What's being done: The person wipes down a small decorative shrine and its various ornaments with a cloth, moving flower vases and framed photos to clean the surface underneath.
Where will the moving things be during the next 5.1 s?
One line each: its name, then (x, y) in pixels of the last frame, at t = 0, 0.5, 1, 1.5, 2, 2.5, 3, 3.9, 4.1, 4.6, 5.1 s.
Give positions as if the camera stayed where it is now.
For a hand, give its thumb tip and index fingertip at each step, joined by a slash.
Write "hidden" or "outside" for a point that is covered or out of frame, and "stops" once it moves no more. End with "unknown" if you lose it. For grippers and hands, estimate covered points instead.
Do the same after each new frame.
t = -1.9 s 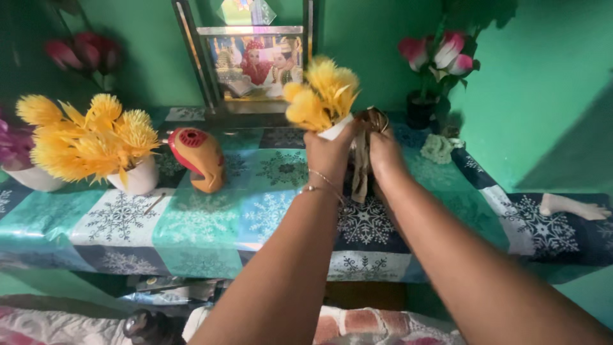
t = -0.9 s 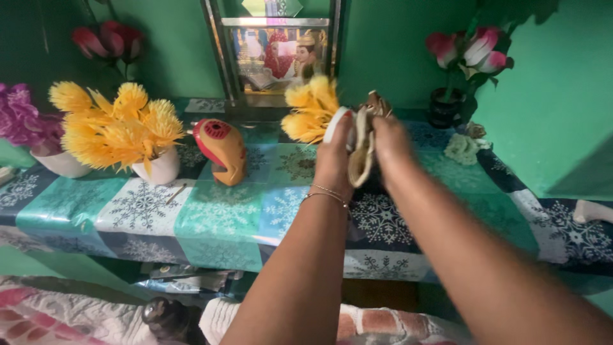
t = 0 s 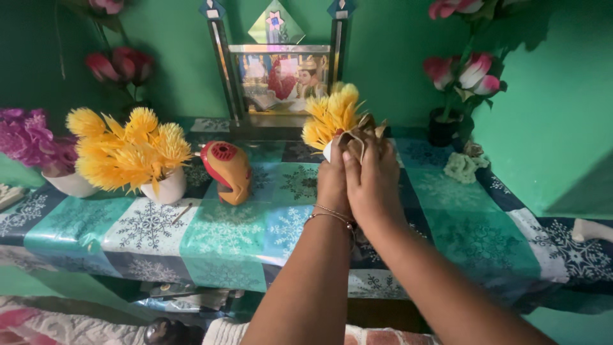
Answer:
white pot of yellow flowers: (333, 123) (330, 121) (334, 120) (339, 118) (405, 99) (400, 99) stops
red and orange plug-in mosquito repellent: (226, 171) (226, 171) (226, 171) (226, 171) (226, 171) (226, 171) (226, 171) (226, 171) (222, 164) (299, 149) hidden
beige and brown cloth: (362, 142) (356, 147) (361, 166) (374, 166) (388, 161) (393, 158) (394, 160) (385, 161) (386, 162) (392, 175) (287, 118)
left hand: (336, 135)/(358, 148) (323, 135)/(355, 142) (340, 133)/(356, 137) (339, 132)/(359, 132) (409, 124)/(372, 109) (406, 126)/(372, 111) (401, 126)/(369, 113) (257, 199)/(208, 182) (259, 177)/(206, 171) (323, 158)/(294, 147) (318, 149)/(301, 130)
right hand: (348, 152)/(362, 128) (346, 163)/(369, 134) (360, 141)/(370, 132) (377, 133)/(370, 132) (383, 175)/(397, 159) (385, 175)/(396, 154) (386, 178)/(397, 160) (385, 175)/(395, 163) (388, 176)/(396, 164) (380, 156)/(387, 140) (269, 134)/(289, 111)

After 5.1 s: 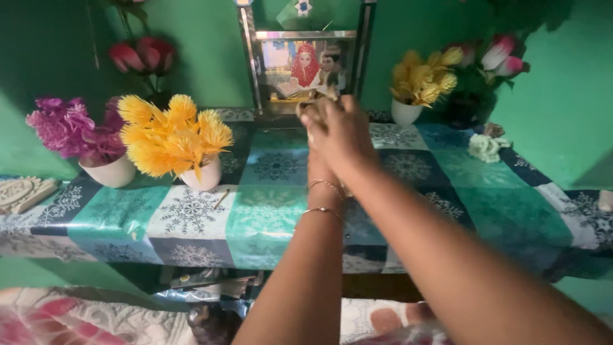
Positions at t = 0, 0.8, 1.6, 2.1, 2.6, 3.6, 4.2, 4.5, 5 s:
red and orange plug-in mosquito repellent: hidden hidden (310, 135) (316, 137) (320, 140) (328, 147) (328, 157) stops
beige and brown cloth: (321, 103) (328, 120) (319, 111) (325, 118) (315, 112) (339, 109) (352, 126) (348, 127) (334, 121)
left hand: (345, 135)/(327, 117) (324, 127)/(329, 123) (313, 128)/(328, 145) (320, 129)/(333, 145) (311, 134)/(331, 141) (333, 131)/(322, 126) (311, 133)/(323, 126) (307, 131)/(321, 127) (318, 131)/(320, 130)
right hand: (304, 119)/(322, 97) (311, 139)/(327, 113) (311, 116)/(319, 101) (312, 116)/(320, 111) (309, 123)/(315, 106) (322, 102)/(332, 108) (333, 130)/(332, 120) (330, 123)/(332, 116) (334, 108)/(327, 112)

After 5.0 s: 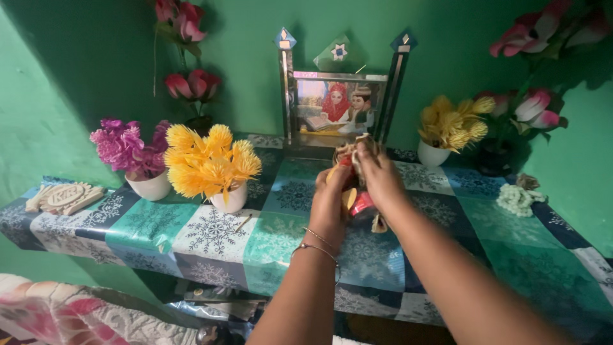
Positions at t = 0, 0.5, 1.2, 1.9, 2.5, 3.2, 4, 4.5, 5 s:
white pot of yellow flowers: (215, 168) (215, 168) (215, 168) (215, 168) (215, 168) (215, 168) (371, 166) (356, 161) (356, 158)
red and orange plug-in mosquito repellent: (351, 192) (361, 184) (497, 181) (487, 176) (511, 185) (520, 186) stops
beige and brown cloth: (358, 158) (452, 200) (550, 252) (550, 254) (551, 253) (415, 224) (432, 221) (389, 194) (383, 194)
left hand: (341, 167)/(344, 166) (372, 180)/(344, 166) (500, 200)/(492, 158) (483, 194)/(489, 154) (501, 200)/(499, 161) (244, 209)/(198, 199) (392, 174)/(379, 174) (366, 169)/(372, 164) (352, 166)/(378, 168)
right hand: (358, 147)/(352, 149) (436, 193)/(449, 196) (544, 271)/(557, 252) (542, 272)/(558, 258) (548, 273)/(561, 255) (409, 242)/(418, 222) (436, 185)/(429, 187) (390, 160)/(386, 172) (388, 159)/(379, 158)

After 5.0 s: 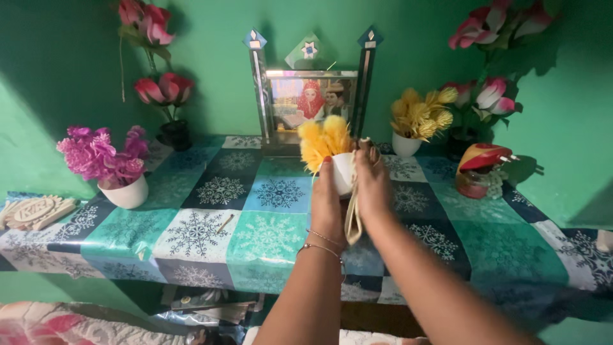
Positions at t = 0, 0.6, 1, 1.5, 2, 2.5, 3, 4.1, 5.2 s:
white pot of yellow flowers: (329, 153) (333, 137) (331, 140) (334, 140) (344, 134) (329, 136) (323, 134) (323, 131) (336, 129)
beige and brown cloth: (357, 187) (366, 146) (361, 185) (366, 187) (370, 156) (363, 186) (358, 189) (354, 153) (373, 182)
left hand: (325, 162)/(350, 162) (346, 146)/(356, 155) (327, 152)/(348, 148) (323, 152)/(350, 150) (329, 155)/(355, 157) (325, 151)/(351, 149) (331, 151)/(345, 151) (329, 153)/(351, 151) (339, 148)/(344, 142)
right hand: (359, 152)/(352, 152) (355, 158)/(369, 142) (360, 144)/(353, 154) (363, 149)/(355, 159) (352, 159)/(371, 141) (361, 149)/(354, 154) (366, 158)/(357, 163) (345, 157)/(355, 149) (373, 149)/(372, 153)

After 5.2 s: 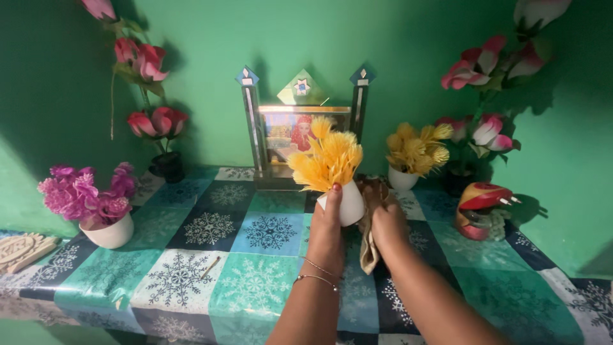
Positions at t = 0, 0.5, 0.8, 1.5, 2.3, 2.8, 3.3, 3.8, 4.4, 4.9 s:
white pot of yellow flowers: (329, 171) (225, 162) (182, 184) (189, 181) stops
beige and brown cloth: (371, 220) (370, 222) (360, 222) (357, 223) (291, 165) (298, 173) (277, 171) (277, 170) (252, 123) (250, 130)
left hand: (333, 189)/(339, 180) (254, 179)/(223, 182) (216, 201)/(176, 208) (284, 169)/(254, 167) (265, 176)/(266, 172) (265, 173)/(264, 170) (255, 162)/(259, 168) (252, 136)/(266, 138) (240, 139)/(265, 133) (236, 137)/(259, 126)
right hand: (369, 187)/(369, 189) (366, 196)/(361, 197) (354, 199)/(356, 198) (347, 210)/(359, 193) (290, 171)/(293, 169) (301, 178)/(289, 164) (291, 188)/(279, 175) (286, 183)/(278, 176) (278, 155)/(255, 143) (271, 155)/(254, 145)

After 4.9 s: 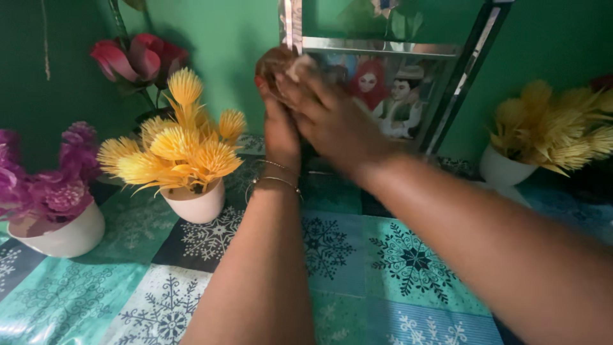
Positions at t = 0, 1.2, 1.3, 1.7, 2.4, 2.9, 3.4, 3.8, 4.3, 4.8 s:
beige and brown cloth: (284, 70) (338, 80) (335, 92) (366, 68) (415, 25) (438, 16) (389, 41) (395, 77) (390, 123) (404, 195)
left hand: (259, 82)/(291, 69) (291, 85)/(293, 94) (291, 85)/(293, 91) (336, 87)/(277, 39) (392, 140)/(353, 79) (376, 138)/(354, 86) (381, 144)/(359, 88) (372, 143)/(356, 92) (368, 138)/(348, 84) (379, 150)/(350, 83)
right hand: (313, 114)/(288, 96) (368, 106)/(353, 94) (362, 130)/(346, 117) (406, 97)/(387, 89) (445, 78)/(431, 46) (434, 97)/(420, 54) (394, 103)/(380, 78) (375, 121)/(369, 91) (379, 139)/(386, 124) (388, 137)/(370, 121)

